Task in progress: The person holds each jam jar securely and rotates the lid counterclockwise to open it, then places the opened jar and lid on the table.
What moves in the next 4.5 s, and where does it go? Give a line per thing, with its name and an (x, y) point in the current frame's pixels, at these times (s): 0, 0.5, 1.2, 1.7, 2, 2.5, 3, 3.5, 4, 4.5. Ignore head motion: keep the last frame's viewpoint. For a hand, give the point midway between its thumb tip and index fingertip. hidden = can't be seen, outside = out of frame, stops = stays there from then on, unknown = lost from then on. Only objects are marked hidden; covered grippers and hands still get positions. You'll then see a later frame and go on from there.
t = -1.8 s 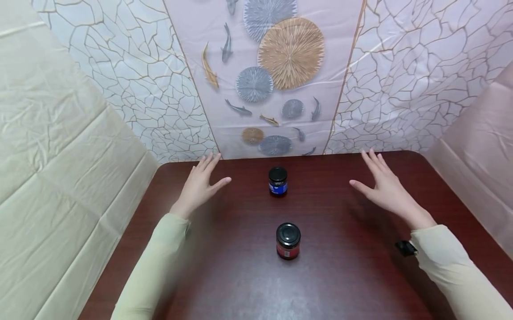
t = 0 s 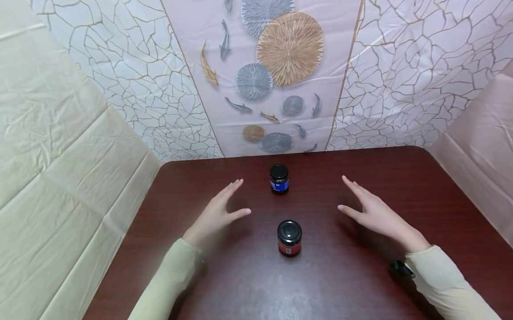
left hand: (252, 195) (265, 204) (276, 211) (282, 217) (285, 219) (291, 225) (297, 234) (297, 241) stops

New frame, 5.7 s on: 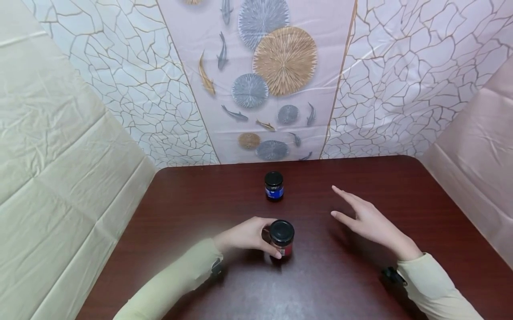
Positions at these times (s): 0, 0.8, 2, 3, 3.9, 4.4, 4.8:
red-labelled jam jar with black lid: (281, 238) (270, 216) (264, 186) (267, 182) (279, 188) (281, 190) (282, 192)
left hand: (289, 243) (278, 221) (270, 195) (276, 189) (289, 197) (290, 199) (291, 201)
right hand: (335, 199) (337, 198) (344, 198) (344, 196) (362, 179) (358, 175) (348, 172)

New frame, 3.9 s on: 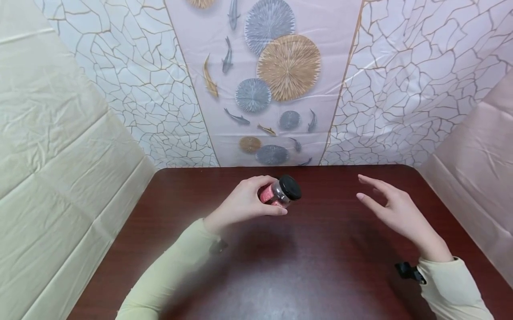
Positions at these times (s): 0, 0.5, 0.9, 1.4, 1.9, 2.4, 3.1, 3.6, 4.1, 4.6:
red-labelled jam jar with black lid: (280, 192) (281, 194) (282, 197) (283, 198) (284, 198) (285, 201) (286, 203) (288, 211) (289, 215) (288, 218)
left hand: (289, 201) (290, 203) (292, 206) (293, 206) (293, 206) (294, 209) (296, 212) (298, 221) (299, 225) (298, 228)
right hand: (362, 186) (358, 182) (348, 178) (328, 175) (314, 180) (304, 192) (298, 200) (298, 210) (299, 216) (298, 219)

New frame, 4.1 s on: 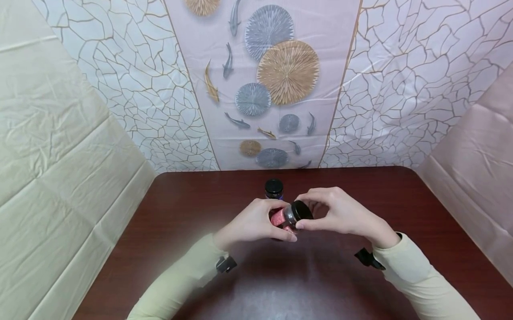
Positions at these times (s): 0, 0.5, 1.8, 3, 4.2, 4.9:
left hand: (301, 226) (299, 229) (297, 213) (300, 219) (297, 216) (295, 211)
right hand: (300, 217) (300, 220) (299, 204) (297, 207) (297, 203) (295, 200)

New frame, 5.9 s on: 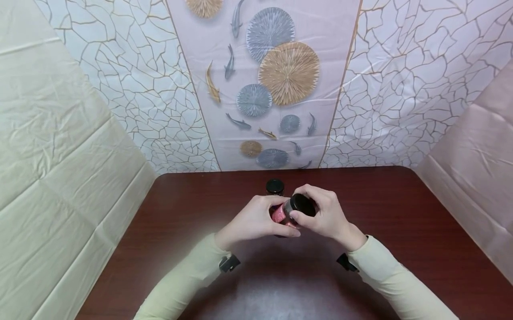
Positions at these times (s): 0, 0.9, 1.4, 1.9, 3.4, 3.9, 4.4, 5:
red-labelled jam jar with black lid: (293, 211) (289, 212) (292, 217) (291, 213) (287, 199) (288, 204) (292, 216) (283, 200)
left hand: (304, 220) (292, 224) (298, 227) (300, 222) (296, 211) (298, 215) (296, 228) (291, 208)
right hand: (296, 203) (294, 204) (297, 207) (302, 200) (299, 187) (297, 196) (301, 207) (294, 192)

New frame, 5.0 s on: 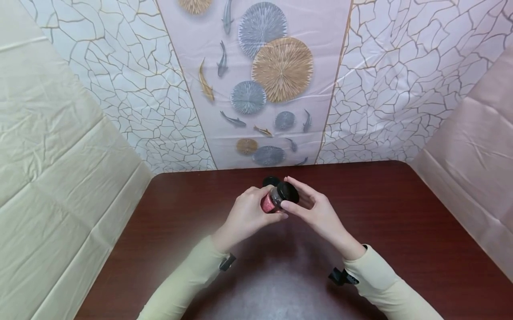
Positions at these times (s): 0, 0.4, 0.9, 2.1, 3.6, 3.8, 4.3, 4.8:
red-labelled jam jar with black lid: (279, 197) (279, 201) (281, 211) (280, 216) (281, 222) (280, 223) stops
left hand: (287, 205) (288, 212) (287, 223) (288, 227) (290, 232) (289, 233) (288, 234) (287, 238)
right hand: (289, 189) (288, 193) (288, 203) (293, 209) (291, 216) (291, 217) (291, 217) (292, 222)

